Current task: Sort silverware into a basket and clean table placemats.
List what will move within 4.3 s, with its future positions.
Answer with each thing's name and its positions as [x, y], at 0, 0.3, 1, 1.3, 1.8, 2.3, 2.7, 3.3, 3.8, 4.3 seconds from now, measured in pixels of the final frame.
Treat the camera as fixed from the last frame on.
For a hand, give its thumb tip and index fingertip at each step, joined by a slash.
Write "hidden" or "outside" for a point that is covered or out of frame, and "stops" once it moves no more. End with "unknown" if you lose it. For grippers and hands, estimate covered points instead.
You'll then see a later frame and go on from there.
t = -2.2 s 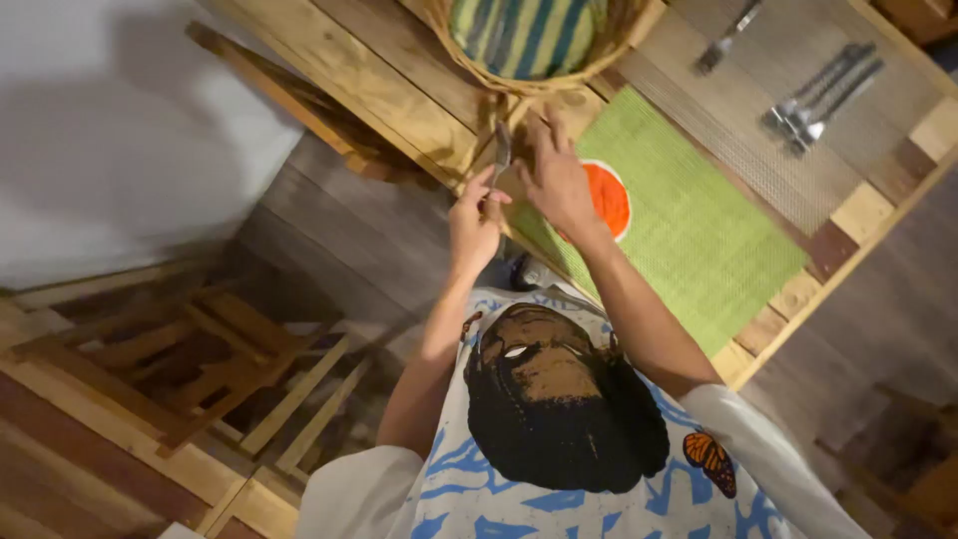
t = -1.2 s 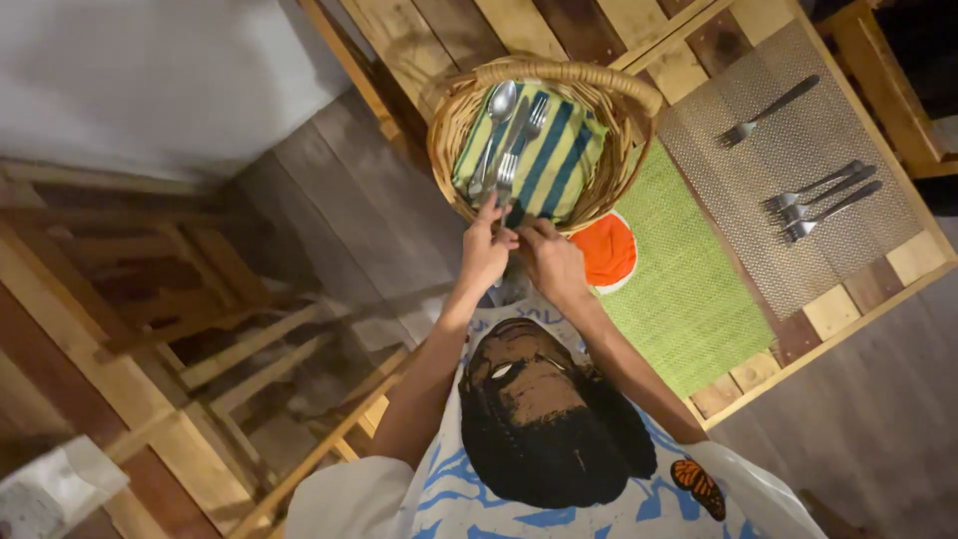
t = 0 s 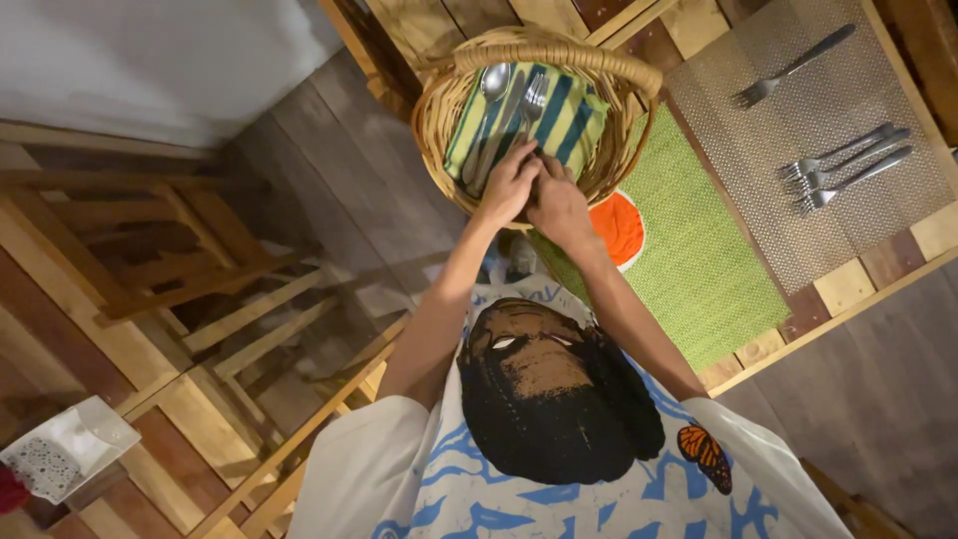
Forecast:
wicker basket with handle: [531, 127] [531, 127] [531, 127] [531, 127] [531, 127] [531, 127] [531, 127] [524, 124] [516, 117] [522, 106]
orange and white cloth: [618, 229] [618, 229] [618, 229] [618, 229] [618, 229] [618, 229] [596, 229] [654, 212] [619, 149] [605, 189]
left hand: [536, 161]/[535, 140] [543, 160]/[538, 139] [539, 159]/[533, 136] [538, 157]/[533, 135] [537, 158]/[533, 139] [535, 159]/[530, 141] [492, 166]/[482, 144] [517, 222]/[540, 214] [554, 214]/[554, 207] [520, 219]/[527, 211]
right hand: [534, 199]/[536, 159] [529, 201]/[531, 178] [533, 168]/[538, 137] [533, 162]/[534, 135] [530, 159]/[535, 138] [531, 164]/[536, 139] [615, 195]/[623, 185] [665, 213]/[676, 198] [633, 127]/[619, 129] [640, 160]/[599, 169]

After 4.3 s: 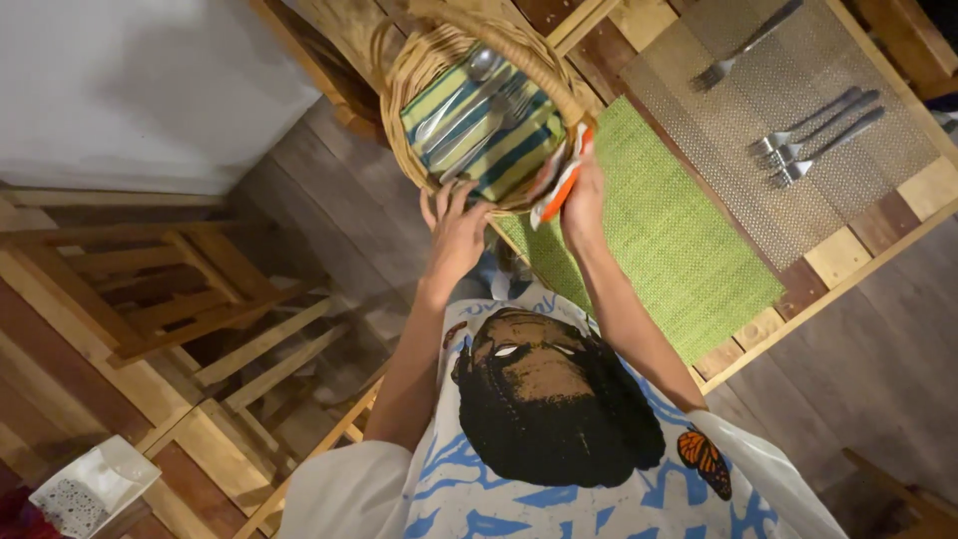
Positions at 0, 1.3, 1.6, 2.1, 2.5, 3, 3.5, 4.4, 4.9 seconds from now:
wicker basket with handle: [479, 112] [450, 160] [409, 230] [299, 286] [238, 321] [283, 279] [329, 265] [568, 205] [575, 170]
orange and white cloth: [561, 180] [504, 243] [438, 306] [354, 357] [330, 347] [375, 341] [434, 232] [661, 219] [618, 251]
left hand: [487, 219]/[493, 211] [470, 203]/[478, 201] [370, 278]/[389, 275] [229, 368]/[261, 359] [165, 383]/[202, 366] [182, 371]/[222, 351] [255, 344]/[265, 372] [533, 197]/[537, 171] [617, 172]/[568, 113]
right hand: [591, 148]/[554, 162] [507, 240]/[494, 209] [423, 307]/[428, 271] [334, 360]/[332, 340] [305, 355]/[304, 355] [331, 332]/[344, 350] [455, 204]/[431, 215] [659, 217]/[668, 222] [644, 247]/[641, 244]

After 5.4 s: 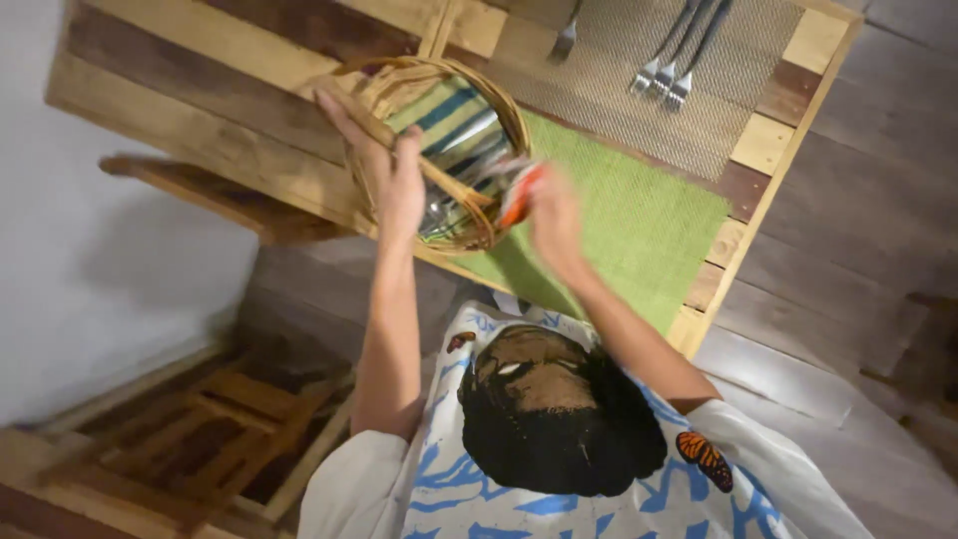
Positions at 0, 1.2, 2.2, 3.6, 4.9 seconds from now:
wicker basket with handle: [440, 153] [501, 136] stops
orange and white cloth: [518, 195] [584, 205] [617, 233] [617, 233] [661, 214]
silver fork: [698, 57] [698, 57] [698, 57] [677, 184] [687, 203]
left hand: [411, 132]/[319, 87] [487, 81]/[533, 43] [690, 128]/[686, 100] [683, 179]/[713, 156] [662, 236]/[689, 207]
right hand: [542, 181]/[521, 193] [605, 191]/[603, 196] [689, 133]/[695, 124] [684, 229]/[676, 225] [683, 231]/[679, 209]

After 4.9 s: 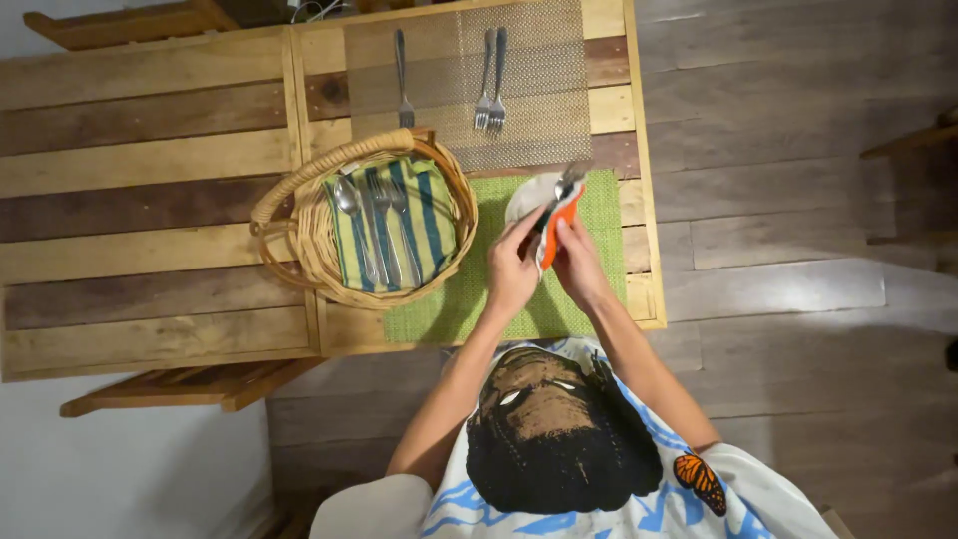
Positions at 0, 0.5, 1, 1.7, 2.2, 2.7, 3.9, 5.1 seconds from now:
orange and white cloth: [549, 214] [546, 222] [507, 257] [539, 246] [522, 234] [554, 212] [537, 240] [537, 240]
silver fork: [555, 196] [534, 197] [474, 225] [487, 244] [507, 254] [479, 266] [409, 200] [408, 205]
left hand: [539, 236]/[541, 203] [506, 242]/[501, 227] [471, 226]/[481, 216] [465, 223]/[475, 212] [503, 265]/[506, 239] [476, 278]/[485, 282] [400, 242]/[402, 220] [406, 250]/[401, 234]
right hand: [563, 221]/[550, 205] [546, 220]/[537, 210] [506, 265]/[512, 263] [549, 242]/[544, 223] [512, 235]/[513, 228] [541, 212]/[545, 199] [417, 258]/[407, 225] [414, 259]/[404, 232]

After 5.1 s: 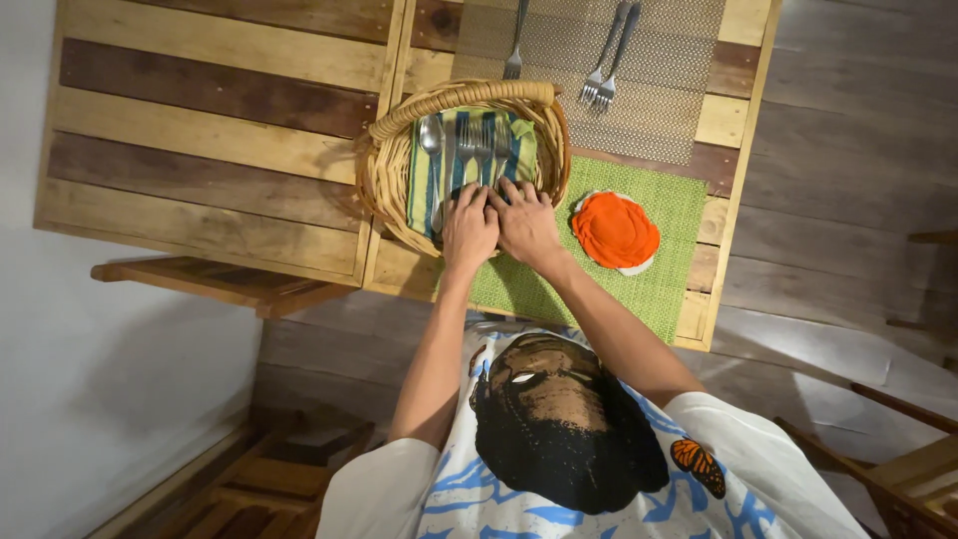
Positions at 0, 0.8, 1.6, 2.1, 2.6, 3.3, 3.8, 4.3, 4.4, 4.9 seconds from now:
left hand: [490, 207]/[486, 189] [449, 221]/[440, 194] [443, 210]/[433, 200] [440, 214]/[431, 199] [443, 214]/[431, 197] [439, 215]/[431, 217] [438, 213]/[431, 215] [439, 211]/[423, 197] [440, 209]/[428, 193] [440, 206]/[432, 189]
right hand: [494, 218]/[490, 188] [471, 221]/[456, 188] [453, 230]/[444, 203] [456, 237]/[446, 204] [453, 224]/[451, 202] [453, 224]/[454, 203] [450, 227]/[452, 204] [451, 225]/[453, 205] [450, 224]/[453, 198] [452, 229]/[452, 194]

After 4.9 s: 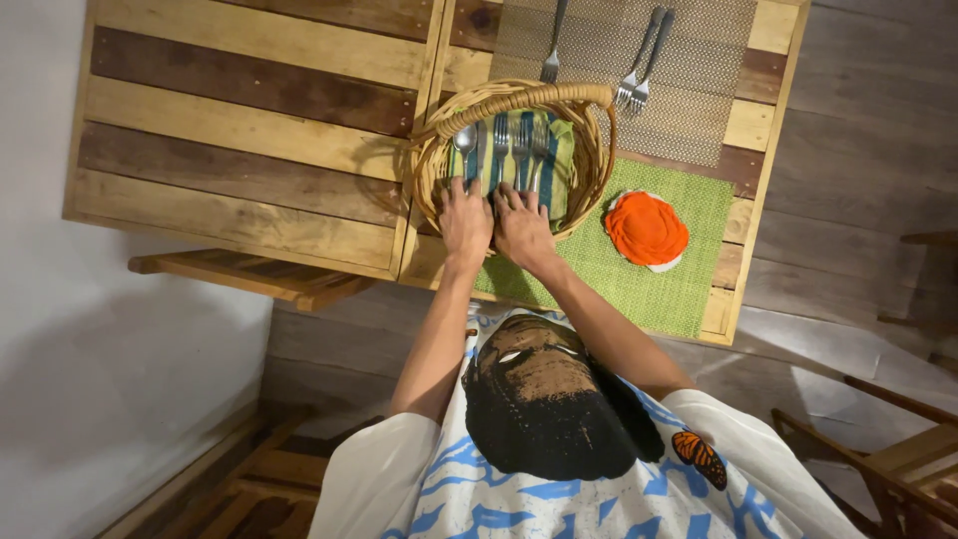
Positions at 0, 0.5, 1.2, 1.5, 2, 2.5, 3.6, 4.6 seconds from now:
right hand: [497, 223]/[496, 190] [492, 221]/[488, 189] [495, 228]/[487, 189] [494, 228]/[487, 187] [501, 212]/[512, 180] [499, 213]/[508, 177] [493, 214]/[505, 177] [492, 203]/[504, 179]

